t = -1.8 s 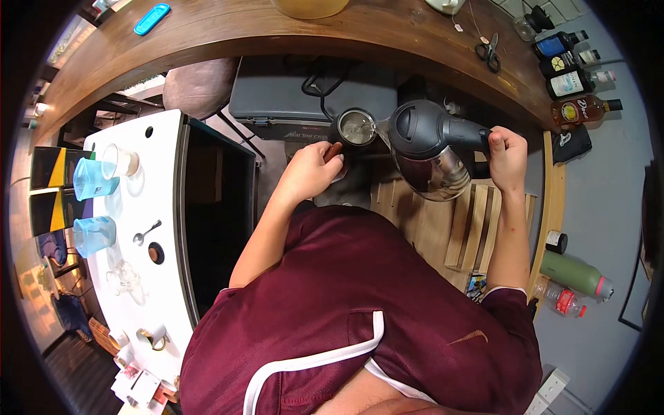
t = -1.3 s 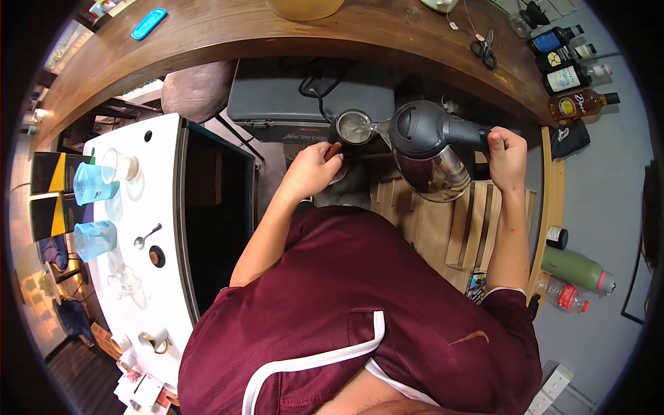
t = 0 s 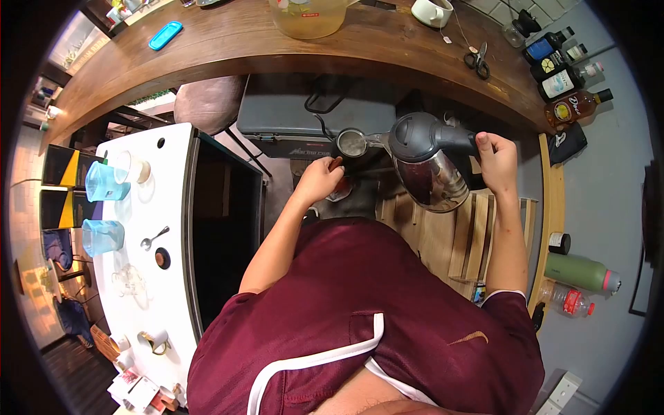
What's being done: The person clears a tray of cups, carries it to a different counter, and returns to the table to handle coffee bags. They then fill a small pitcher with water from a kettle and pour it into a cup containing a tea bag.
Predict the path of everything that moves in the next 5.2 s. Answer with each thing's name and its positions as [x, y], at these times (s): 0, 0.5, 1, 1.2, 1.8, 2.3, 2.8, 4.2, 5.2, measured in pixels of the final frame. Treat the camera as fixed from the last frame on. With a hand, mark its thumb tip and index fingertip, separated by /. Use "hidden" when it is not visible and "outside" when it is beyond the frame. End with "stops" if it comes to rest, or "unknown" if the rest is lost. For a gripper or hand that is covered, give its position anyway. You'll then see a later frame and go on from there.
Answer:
steel electric kettle with black lid and handle: [427, 161] [427, 162] [428, 162] [428, 163] [432, 162] [441, 167] [474, 191] [472, 171] [471, 170]
small black gooseneck pitcher: [351, 145] [359, 141] [357, 145] [361, 143] [366, 141] [379, 139] [417, 149] [397, 135] [404, 140]
left hand: [342, 165]/[333, 170] [347, 164]/[339, 167] [347, 165]/[339, 169] [351, 164]/[342, 169] [354, 162]/[344, 167] [366, 158]/[356, 162] [402, 164]/[394, 167] [383, 156]/[378, 159] [389, 161]/[383, 165]
right hand: [473, 129]/[478, 150] [470, 130]/[473, 149] [471, 132]/[472, 147] [471, 132]/[472, 146] [478, 131]/[482, 156] [488, 148]/[482, 167] [527, 210]/[502, 215] [496, 199]/[483, 195] [508, 202]/[503, 196]

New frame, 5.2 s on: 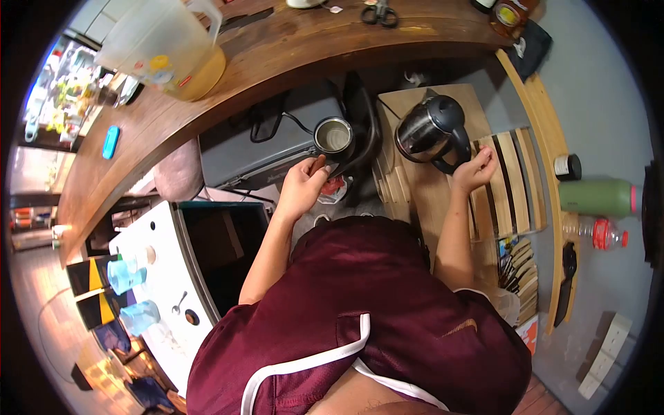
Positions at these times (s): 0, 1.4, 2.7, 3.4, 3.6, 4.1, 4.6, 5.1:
small black gooseneck pitcher: [333, 138] [177, 300] [204, 346] [193, 336] [187, 329] [171, 289] [168, 272] [167, 271]
round black lid with wooden knob: [192, 316] [192, 316] [181, 342] [182, 344] [175, 337] [165, 290] [160, 273] [159, 272]
left hand: [327, 166]/[322, 172] [188, 317]/[194, 321] [216, 351]/[222, 351] [203, 343]/[209, 344] [197, 336]/[201, 336] [180, 302]/[186, 303] [174, 284]/[180, 285] [174, 282]/[180, 283]
right hand: [486, 147]/[478, 142] [164, 241]/[166, 236] [181, 342]/[172, 345] [182, 340]/[176, 347] [175, 332]/[170, 340] [148, 264]/[143, 263] [168, 233]/[165, 229] [169, 229]/[165, 227]

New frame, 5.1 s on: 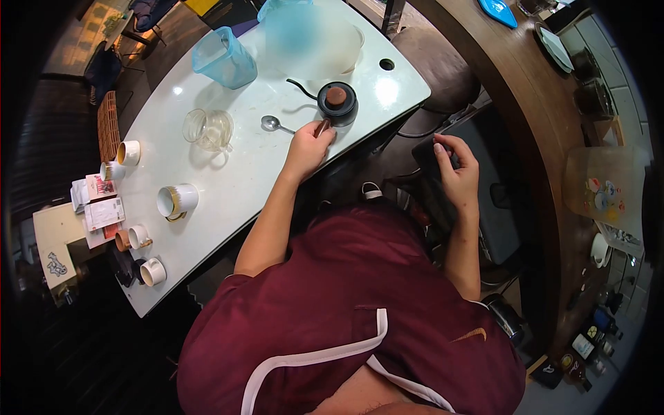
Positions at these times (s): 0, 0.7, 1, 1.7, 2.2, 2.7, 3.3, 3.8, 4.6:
white mug with gold handle: [177, 200] [177, 200] [177, 200] [177, 198] [189, 196] [332, 240] [426, 336] [411, 323] [396, 361]
translucent plastic jug with pink print: hidden hidden hidden hidden hidden hidden [389, 414] [389, 414] [386, 399]
left hand: [333, 128]/[332, 135] [332, 127]/[326, 134] [325, 127]/[307, 131] [175, 214]/[171, 213] [192, 209]/[190, 209] [328, 270]/[324, 263] [412, 351]/[415, 346] [398, 334]/[400, 324] [382, 374]/[380, 368]
right hand: [439, 145]/[438, 135] [431, 137]/[428, 127] [410, 136]/[406, 125] [241, 184]/[238, 179] [276, 207]/[275, 201] [416, 302]/[419, 298] [417, 392]/[419, 391] [362, 398]/[363, 396] outside/[372, 410]

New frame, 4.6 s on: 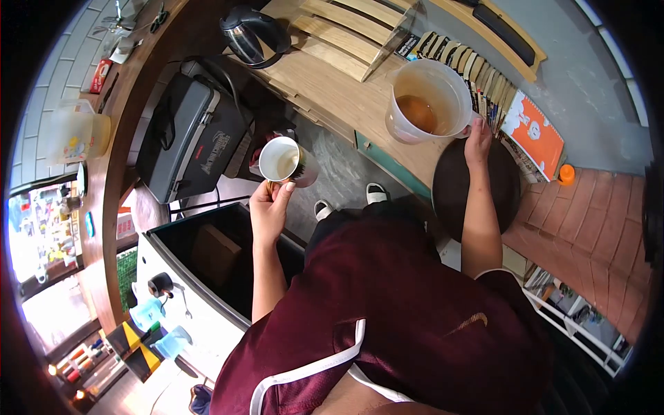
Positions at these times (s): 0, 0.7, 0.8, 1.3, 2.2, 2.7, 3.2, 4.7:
white mug with gold handle: [285, 162] [288, 138] [288, 129] [285, 115] [284, 117] [290, 114] [297, 115] [302, 119]
translucent plastic jug with pink print: [427, 102] [426, 90] [419, 87] [360, 60] [325, 58] [330, 58] [331, 60] [329, 78]
left hand: [291, 179]/[288, 186] [281, 162]/[287, 169] [280, 153]/[285, 160] [275, 135]/[283, 136] [278, 134]/[286, 137] [284, 132]/[291, 134] [289, 132]/[296, 134] [295, 137]/[302, 138]
right hand: [476, 114]/[467, 111] [507, 61]/[497, 72] [497, 46]/[495, 59] outside [293, 6]/outside [290, 11]/outside [296, 10]/outside [305, 29]/[358, 12]

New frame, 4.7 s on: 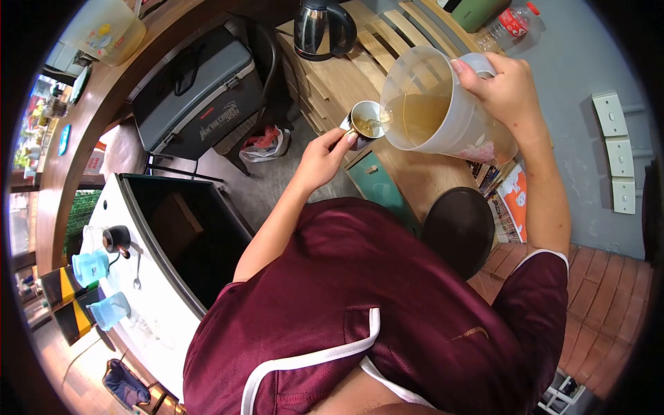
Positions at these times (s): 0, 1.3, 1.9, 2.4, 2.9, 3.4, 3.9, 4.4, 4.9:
white mug with gold handle: [366, 121] [361, 124] [366, 124] [373, 113] [361, 100] [352, 106] [249, 172] [182, 318] [180, 356]
translucent plastic jug with pink print: [444, 105] [443, 107] [446, 108] [448, 113] [450, 140] [452, 142] [460, 141] stops
left hand: [352, 134]/[351, 138] [346, 137]/[346, 141] [351, 135]/[352, 140] [355, 122]/[357, 130] [346, 110]/[347, 121] [338, 118]/[338, 131] [247, 198]/[259, 203] [194, 332]/[202, 326] [191, 362]/[188, 352]
right hand: [453, 63]/[475, 70] [451, 64]/[474, 72] [459, 69]/[480, 80] [505, 96]/[504, 108] [486, 162]/[476, 160] [479, 173]/[470, 172] [352, 133]/[350, 116] [198, 318]/[164, 308] [187, 350]/[167, 351]

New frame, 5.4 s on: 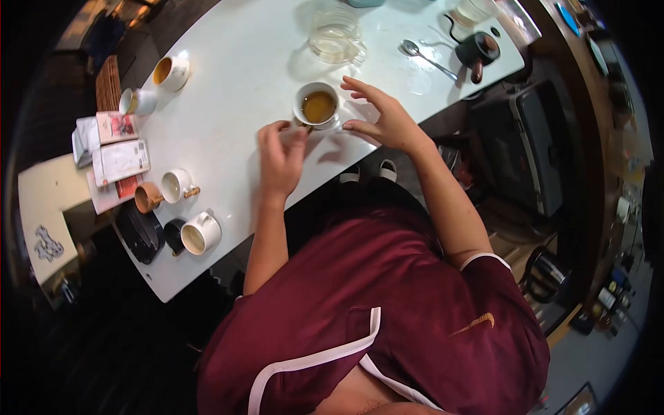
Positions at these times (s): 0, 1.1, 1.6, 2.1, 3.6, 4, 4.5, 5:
tea bags with strings and tags: hidden hidden [632, 233] [627, 216] [633, 229] [631, 227] [637, 229] [634, 220]
left hand: [295, 128]/[288, 125] [590, 228]/[585, 225] [615, 231]/[616, 227] [612, 230]/[612, 224] [639, 237]/[637, 232] unknown
right hand: [350, 122]/[349, 76] [550, 300]/[550, 298] [598, 288]/[598, 289] [612, 236]/[613, 235] [642, 243]/[644, 239] [641, 257]/[644, 253] [612, 288]/[614, 288] [562, 312]/[561, 312]

